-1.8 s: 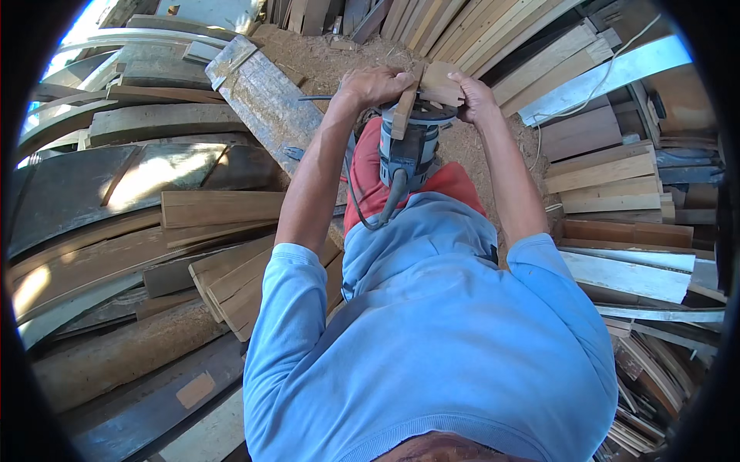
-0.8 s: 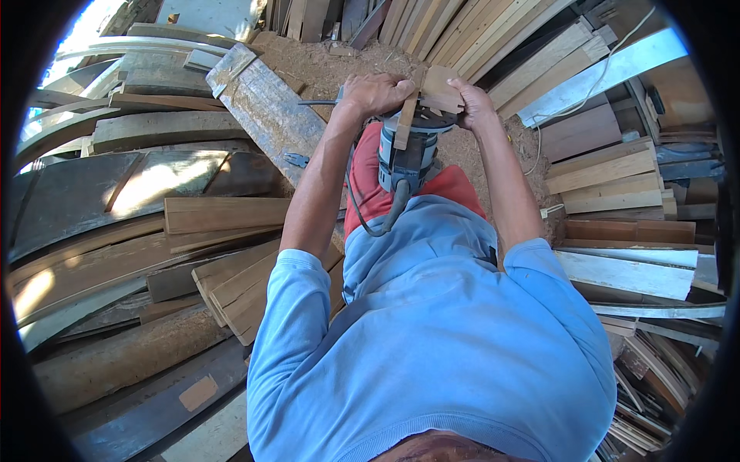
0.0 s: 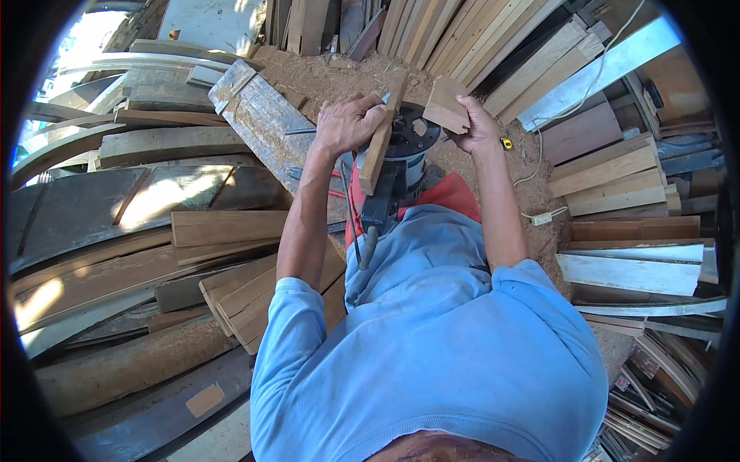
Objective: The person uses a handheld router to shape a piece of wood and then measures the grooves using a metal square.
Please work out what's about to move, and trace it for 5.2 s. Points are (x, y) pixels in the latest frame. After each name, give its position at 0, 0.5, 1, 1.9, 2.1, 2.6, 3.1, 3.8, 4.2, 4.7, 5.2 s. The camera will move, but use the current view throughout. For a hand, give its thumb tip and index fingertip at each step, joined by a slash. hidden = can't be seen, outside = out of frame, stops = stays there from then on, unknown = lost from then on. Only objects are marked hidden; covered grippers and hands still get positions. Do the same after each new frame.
handheld router with wooden fence: (397, 156) (398, 158) (400, 158) (403, 159) (403, 158) (403, 157) (405, 154) (406, 154) (399, 161) (354, 177) (337, 176)
short grooved wood block: (446, 105) (426, 97) (426, 97) (431, 99) (430, 98) (431, 99) (432, 97) (433, 98) (452, 89) (345, 97) (297, 126)
left hand: (381, 111)/(378, 106) (382, 108)/(380, 105) (386, 107)/(379, 102) (397, 98)/(388, 93) (397, 98)/(388, 91) (398, 97)/(389, 91) (401, 90)/(393, 88) (403, 89)/(396, 88) (381, 117)/(377, 112) (343, 188)/(332, 164) (319, 186)/(311, 165)
right hand: (458, 95)/(449, 92) (436, 88)/(431, 88) (433, 86)/(427, 89) (437, 86)/(429, 88) (436, 85)/(429, 86) (436, 86)/(430, 87) (434, 85)/(432, 88) (435, 84)/(434, 87) (461, 81)/(458, 80) (349, 103)/(346, 100) (317, 134)/(321, 136)

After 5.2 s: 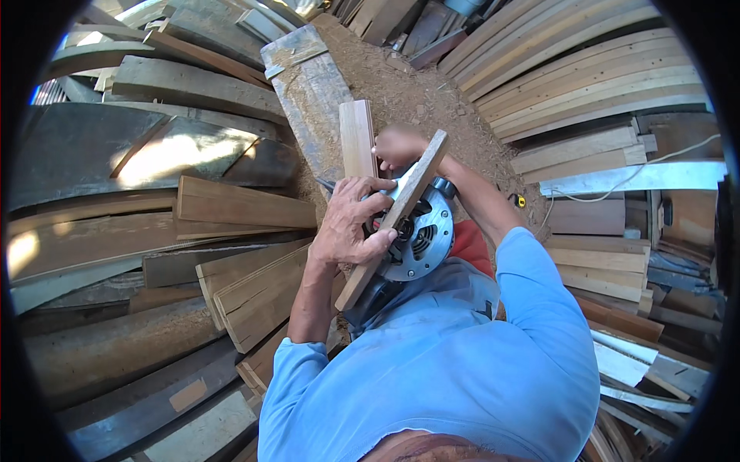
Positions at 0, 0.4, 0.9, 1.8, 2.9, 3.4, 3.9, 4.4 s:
handheld router with wooden fence: (414, 234) (425, 236) (443, 241) (445, 242) (426, 236) (447, 226) (478, 197) (527, 199)
left hand: (393, 239)/(387, 209) (408, 239)/(411, 209) (453, 240)/(451, 209) (453, 212)/(442, 198) (414, 203)/(410, 190) (427, 175)/(418, 183) (461, 164)/(448, 171) (446, 223)/(444, 215)
right hand: (375, 151)/(375, 151) (458, 217)/(440, 187) (479, 246)/(476, 231) (480, 250)/(490, 214) (428, 290)/(428, 279) (420, 307)/(406, 286) (480, 239)/(475, 240) (522, 208)/(523, 213)

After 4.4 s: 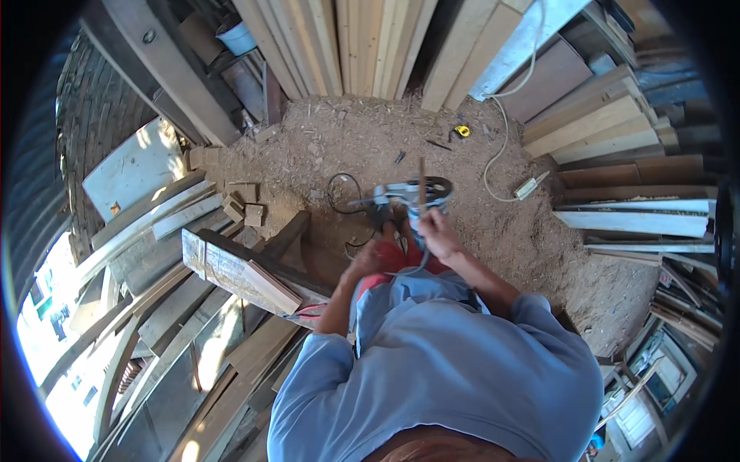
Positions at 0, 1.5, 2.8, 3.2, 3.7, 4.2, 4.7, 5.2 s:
handheld router with wooden fence: (419, 206) (411, 202) (381, 217) (392, 209) (405, 194) (413, 196) (454, 176) (484, 155)
metal try square: hidden (353, 317) (402, 350) (400, 341) stops
red-handled pliers: (308, 312) (308, 312) (308, 312) (300, 304) (360, 327) (366, 333) stops
black power cord with plug: (343, 193) (343, 193) (343, 193) (343, 193) (343, 193) (372, 211) (345, 235) (346, 230)
left hand: (381, 255)/(379, 245) (337, 322)/(323, 329) (392, 336)/(379, 334) (312, 292)/(310, 308) (380, 329)/(366, 336) (392, 231)/(416, 230) (261, 274)/(271, 248) (224, 274)/(227, 255)
right hand: (417, 221)/(422, 224) (414, 188)/(420, 189) (375, 200)/(379, 201) (389, 191)/(392, 194) (404, 180)/(406, 183) (427, 181)/(429, 185) (468, 167)/(469, 169) (486, 147)/(488, 150)

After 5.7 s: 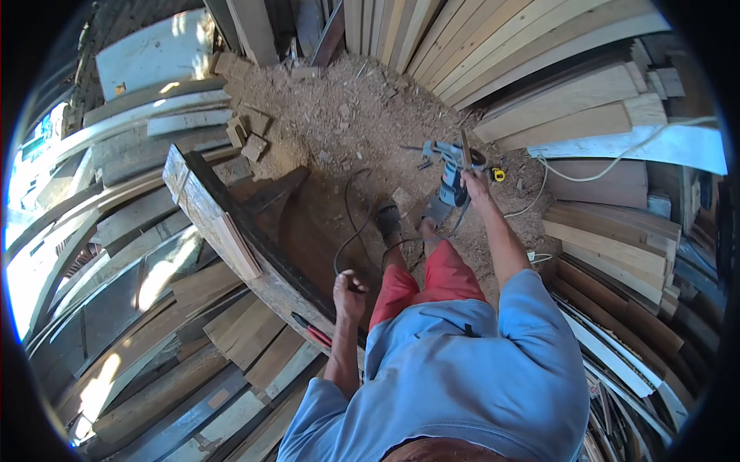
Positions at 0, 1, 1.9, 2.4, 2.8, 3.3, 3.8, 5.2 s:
handheld router with wooden fence: (456, 171) (418, 144) stops
black power cord with plug: (350, 243) (374, 242) (367, 188) (312, 191) (307, 182) (372, 167) (372, 179) (446, 272)
left hand: (339, 274)/(350, 273) (382, 280)/(388, 283) (363, 261)/(357, 273) (162, 283)/(173, 301) (127, 268)/(134, 264) (404, 273)/(404, 240) (410, 270)/(427, 262) (325, 278)/(327, 280)
right hand: (461, 171)/(462, 174) (389, 186)/(397, 190) (474, 226)/(483, 218) (371, 279)/(379, 270) (469, 245)/(467, 245) (358, 299)/(365, 285) (444, 290)/(424, 299) (537, 313)/(533, 319)

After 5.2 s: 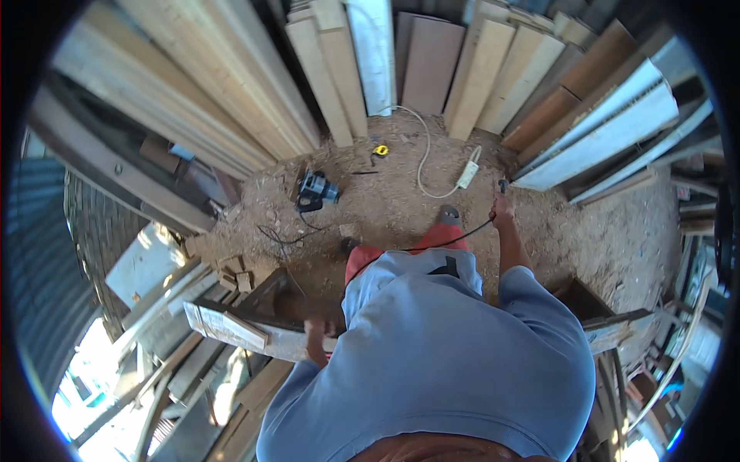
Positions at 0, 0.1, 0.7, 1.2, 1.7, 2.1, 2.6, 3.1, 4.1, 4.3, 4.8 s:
white power strip: (467, 174) (467, 174) (467, 174) (469, 168) (438, 195) (448, 236) (389, 243) (371, 254) (350, 236) (356, 237) (387, 221)
black power cord with plug: (422, 247) (425, 247) (470, 202) (446, 224) (420, 244) (385, 242) (406, 186) (377, 155) (374, 201) (375, 204) (410, 193)
left hand: (313, 315)/(319, 316) (337, 321)/(341, 325) (417, 306)/(400, 303) (416, 305)/(396, 298) (405, 222)/(402, 226) (410, 211)/(414, 213) (349, 208)/(349, 196) (382, 265)/(375, 229) (320, 217)/(347, 202) (326, 217)/(351, 204) (357, 212)/(375, 209)
right hand: (495, 192)/(497, 199) (501, 191)/(502, 199) (468, 189)/(471, 197) (457, 172)/(456, 175) (426, 232)/(427, 237) (398, 259)/(396, 257) (400, 232)/(405, 222) (368, 207)/(371, 216) (382, 254)/(382, 244) (378, 255)/(378, 245) (409, 216)/(414, 206)

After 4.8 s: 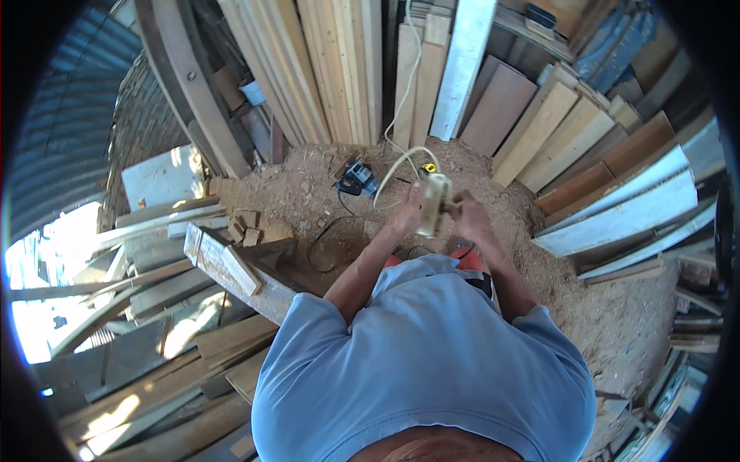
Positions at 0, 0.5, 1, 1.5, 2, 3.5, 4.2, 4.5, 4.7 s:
white power strip: (434, 206) (524, 212) hidden hidden hidden hidden hidden hidden hidden
black power cord with plug: (449, 208) (329, 251) stops
left hand: (414, 185)/(425, 193) (379, 261)/(362, 256) (371, 345)/(356, 360) (379, 358)/(367, 362) (347, 336)/(334, 343) (398, 360)/(400, 364) (293, 295)/(274, 300) (273, 280)/(251, 286) (272, 278)/(248, 285)
right hand: (454, 208)/(460, 203) (532, 209)/(532, 213) (450, 192)/(450, 194) (447, 215)/(449, 218) (395, 228)/(398, 231) (375, 246)/(378, 247) (398, 223)/(401, 226) (388, 210)/(391, 212) (390, 198)/(394, 200)

